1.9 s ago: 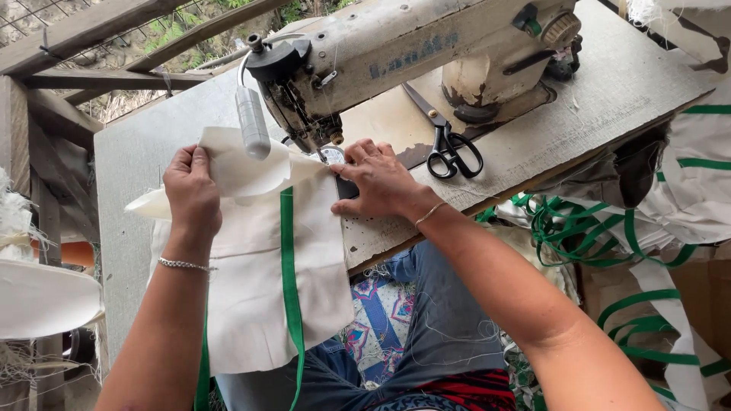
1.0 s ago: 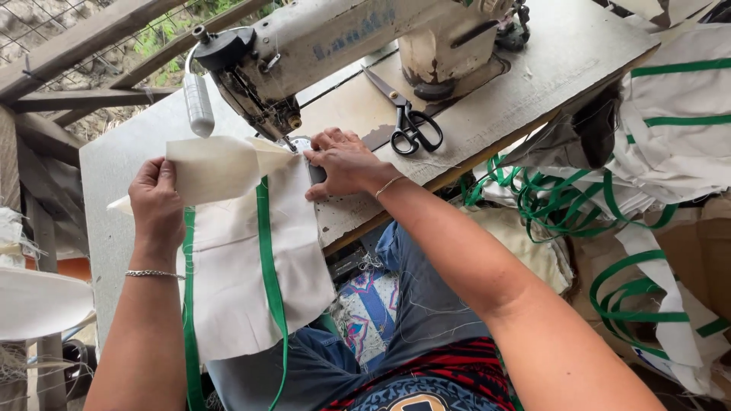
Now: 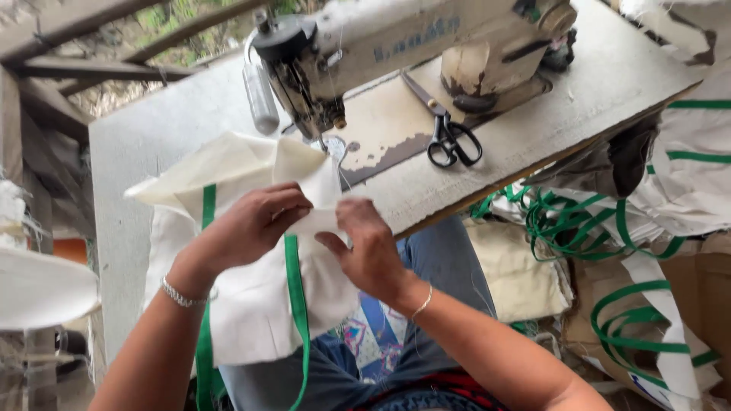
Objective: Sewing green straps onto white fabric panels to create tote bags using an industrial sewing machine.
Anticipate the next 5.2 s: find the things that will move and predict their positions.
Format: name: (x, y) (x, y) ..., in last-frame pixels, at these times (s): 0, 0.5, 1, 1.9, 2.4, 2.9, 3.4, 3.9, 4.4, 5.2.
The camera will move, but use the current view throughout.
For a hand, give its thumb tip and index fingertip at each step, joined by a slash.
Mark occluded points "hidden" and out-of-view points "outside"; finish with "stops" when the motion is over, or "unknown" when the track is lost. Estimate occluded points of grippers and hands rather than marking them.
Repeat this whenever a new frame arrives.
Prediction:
white fabric tote panel with green straps: (249, 240) (246, 242) (264, 255) (264, 240) (260, 251) (258, 254) (257, 252) (258, 253) (246, 233) (229, 172)
left hand: (309, 212)/(301, 222) (328, 248)/(331, 204) (345, 240)/(336, 201) (363, 309)/(364, 275) (375, 316)/(376, 317) (372, 320)/(374, 317) (352, 255)/(341, 213) (342, 250)/(320, 200) (328, 237)/(303, 184) (299, 164)/(281, 123)
right hand: (315, 237)/(331, 224) (342, 297)/(353, 278) (374, 280)/(364, 280) (386, 305)/(380, 309) (406, 299)/(406, 329) (393, 331)/(410, 298) (394, 325)/(389, 322) (410, 315)/(401, 314) (386, 293)/(384, 293) (357, 206)/(346, 210)

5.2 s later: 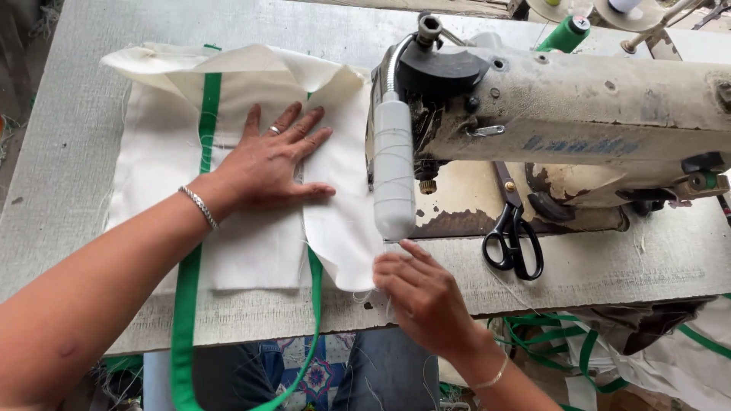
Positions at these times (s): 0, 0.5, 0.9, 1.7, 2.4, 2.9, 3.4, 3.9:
white fabric tote panel with green straps: (246, 166) (248, 157) (249, 159) (245, 160) (254, 155) (251, 92) (255, 85) (243, 86)
left hand: (336, 194)/(331, 126) (353, 274)/(359, 271) (356, 259)/(360, 259) (359, 269)/(368, 260) (348, 316)/(369, 278) (336, 227)/(353, 206) (345, 217)/(368, 191) (344, 214)/(365, 188)
right hand: (384, 282)/(371, 282) (383, 273)/(374, 265) (376, 297)/(373, 272) (371, 308)/(376, 278) (375, 328)/(380, 283) (375, 266)/(373, 203) (579, 224)/(615, 210) (574, 223)/(610, 212)

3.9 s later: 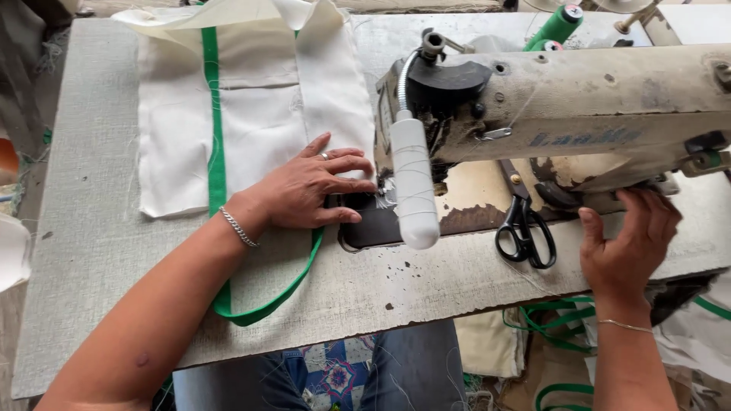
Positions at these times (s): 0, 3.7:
white fabric tote panel with green straps: (254, 105) (318, 160)
left hand: (360, 219)/(377, 192) (298, 203)/(322, 161)
right hand: (586, 209)/(620, 195) (559, 222)/(637, 184)

